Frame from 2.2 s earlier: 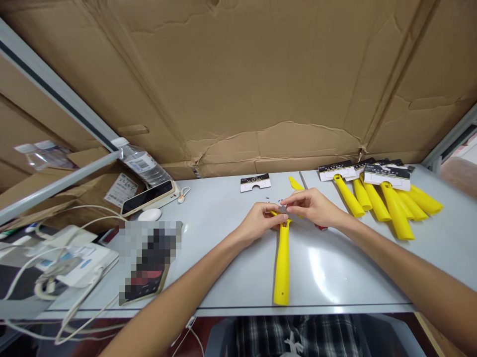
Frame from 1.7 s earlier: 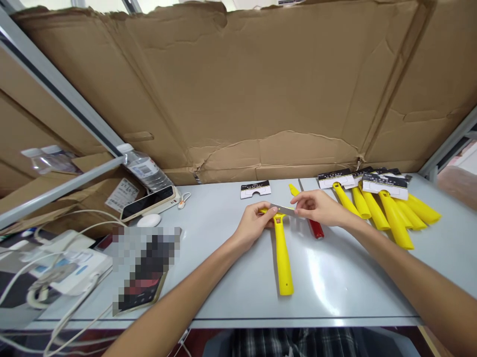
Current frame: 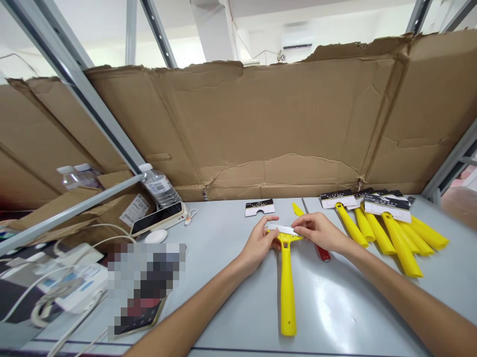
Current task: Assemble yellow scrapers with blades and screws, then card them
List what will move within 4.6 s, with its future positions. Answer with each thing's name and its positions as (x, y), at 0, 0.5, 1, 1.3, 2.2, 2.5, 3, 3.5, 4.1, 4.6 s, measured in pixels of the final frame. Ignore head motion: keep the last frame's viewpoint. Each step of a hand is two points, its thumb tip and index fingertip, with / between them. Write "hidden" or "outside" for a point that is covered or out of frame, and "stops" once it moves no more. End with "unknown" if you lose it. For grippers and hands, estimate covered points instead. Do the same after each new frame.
yellow scraper handle: (287, 281) (288, 278) (291, 277) (293, 274) (291, 273) (291, 273) (291, 273) (293, 273) (294, 282) (293, 287)
metal scraper blade: (283, 229) (285, 227) (284, 226) (283, 224) (284, 224) (286, 225) (285, 225) (288, 226) (292, 234) (293, 237)
yellow clamp plate: (297, 209) (297, 209) (297, 209) (297, 209) (297, 209) (297, 209) (299, 211) (301, 213) (306, 214) (303, 219)
red-handled screwdriver: (317, 236) (317, 236) (317, 236) (317, 236) (332, 229) (328, 225) stops
left hand: (283, 229)/(279, 219) (280, 226)/(277, 216) (279, 225)/(275, 217) (274, 225)/(270, 216) (274, 224)/(268, 215) (274, 223)/(268, 215) (275, 224)/(269, 215) (277, 227)/(272, 217) (281, 231)/(278, 222) (285, 234)/(282, 224)
right hand: (294, 228)/(291, 229) (295, 228)/(293, 225) (294, 227)/(293, 226) (294, 224)/(294, 223) (315, 217)/(316, 222) (312, 217)/(312, 222) (309, 224)/(309, 224) (316, 221)/(310, 212) (310, 206)/(311, 197) (304, 212)/(302, 206)

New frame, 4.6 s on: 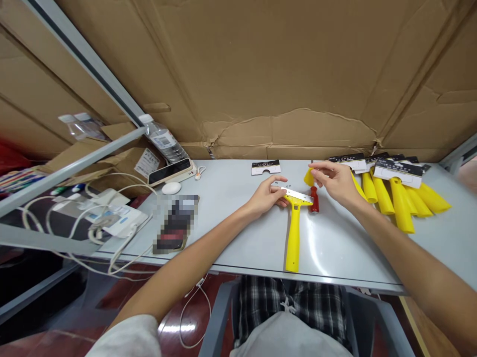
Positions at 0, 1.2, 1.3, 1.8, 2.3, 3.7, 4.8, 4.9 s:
yellow scraper handle: (294, 233) (294, 236) (293, 236) (293, 236) (289, 230) (301, 220) (307, 206) (306, 209)
metal scraper blade: (297, 194) hidden hidden hidden (296, 192) (291, 183) (298, 171) (296, 172)
yellow clamp plate: (309, 178) (299, 193) (299, 193) (298, 194) (293, 187) hidden (271, 163) (266, 158)
left hand: (289, 191)/(287, 183) (295, 191)/(291, 189) (296, 191)/(290, 188) (297, 192)/(290, 190) (286, 188)/(283, 184) (284, 184)/(279, 177) (262, 172)/(266, 167) (259, 170)/(262, 164)
right hand: (312, 171)/(309, 167) (297, 187)/(294, 179) (295, 188)/(292, 180) (294, 189)/(292, 181) (299, 188)/(297, 182) (299, 184)/(296, 188) (311, 175)/(310, 178) (309, 176)/(309, 179)

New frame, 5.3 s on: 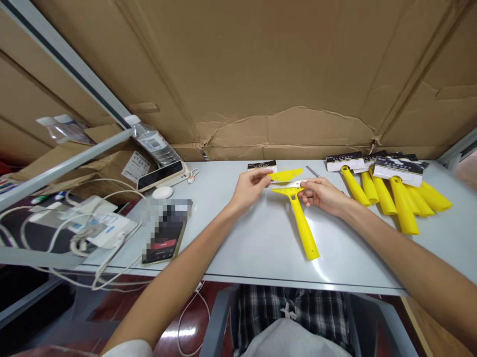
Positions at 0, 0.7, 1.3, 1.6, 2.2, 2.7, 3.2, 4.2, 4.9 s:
yellow clamp plate: (285, 176) (290, 184) (290, 186) (291, 187) (289, 186) (289, 187) (289, 190) (288, 186) (291, 184)
left hand: (273, 177)/(274, 174) (278, 182)/(276, 181) (283, 186)/(280, 187) (283, 188)/(278, 181) (279, 178)/(280, 181) (285, 189)/(283, 184) (285, 192)/(280, 180) (280, 187)/(281, 192) (276, 184)/(277, 187)

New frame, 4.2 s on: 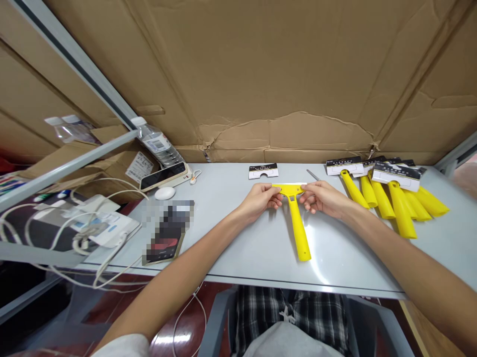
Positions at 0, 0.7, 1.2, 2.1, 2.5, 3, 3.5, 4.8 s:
yellow scraper handle: (298, 223) (299, 220) (302, 207) (301, 209) (298, 215) (297, 214) (297, 212) (299, 221)
metal scraper blade: (289, 183) (292, 182) (300, 173) (297, 176) (292, 180) (293, 178) (293, 178) (291, 184)
yellow clamp plate: (289, 188) (292, 187) (299, 178) (296, 180) (292, 185) (293, 183) (293, 183) (291, 189)
small dark screw: hidden hidden (272, 187) (282, 195) (276, 181) (277, 182) (283, 199) (278, 183)
left hand: (281, 189)/(282, 195) (277, 186)/(278, 189) (269, 190)/(273, 188) (280, 195)/(281, 198) (274, 182)/(276, 184) (277, 186)/(280, 188) (281, 200)/(283, 203) (278, 186)/(280, 184)
right hand: (299, 188)/(298, 194) (304, 189)/(303, 191) (311, 182)/(310, 184) (309, 183)/(309, 185) (303, 187)/(304, 191) (303, 186)/(304, 190) (304, 186)/(305, 190) (300, 189)/(302, 195)

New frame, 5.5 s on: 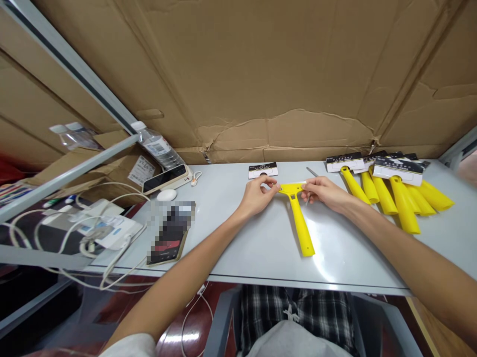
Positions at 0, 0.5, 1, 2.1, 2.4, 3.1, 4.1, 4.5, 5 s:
yellow scraper handle: (300, 220) (286, 216) (270, 216) (263, 206) (263, 209) (272, 201) (276, 196) (262, 207) (250, 195)
metal scraper blade: (291, 182) (288, 177) (286, 180) (276, 172) (280, 175) (289, 183) (286, 184) (277, 170) (256, 160)
yellow clamp plate: (291, 187) (286, 181) (282, 184) (273, 177) (278, 180) (285, 187) (284, 189) (275, 175) (256, 165)
small dark screw: hidden hidden hidden (296, 191) (296, 187) hidden hidden hidden (273, 190)
left hand: (279, 186)/(277, 185) (289, 188)/(291, 193) (286, 185)/(287, 197) (276, 178)/(278, 189) (279, 183)/(281, 193) (283, 199)/(281, 172) (274, 203)/(280, 184) (278, 191)/(278, 189) (264, 177)/(259, 176)
right hand: (299, 188)/(302, 194) (296, 186)/(295, 191) (291, 193)/(290, 196) (301, 192)/(298, 192) (298, 188)/(296, 189) (288, 196)/(291, 201) (285, 192)/(291, 202) (293, 186)/(296, 190) (275, 191)/(279, 190)

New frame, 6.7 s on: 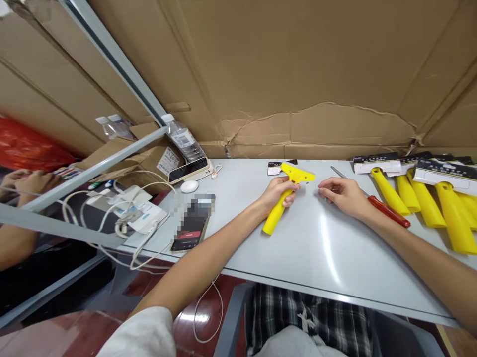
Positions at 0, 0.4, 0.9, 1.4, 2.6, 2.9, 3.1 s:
yellow scraper handle: (282, 204) (281, 203) (282, 204) (280, 204) (289, 215) stops
metal scraper blade: (299, 167) (298, 168) (300, 167) (298, 167) (307, 175) stops
yellow clamp plate: (297, 174) (297, 175) (299, 174) (298, 173) (305, 180) stops
left hand: (301, 188)/(297, 185) (301, 188)/(297, 186) (302, 188)/(297, 185) (301, 187)/(297, 185) (315, 196)/(308, 195) stops

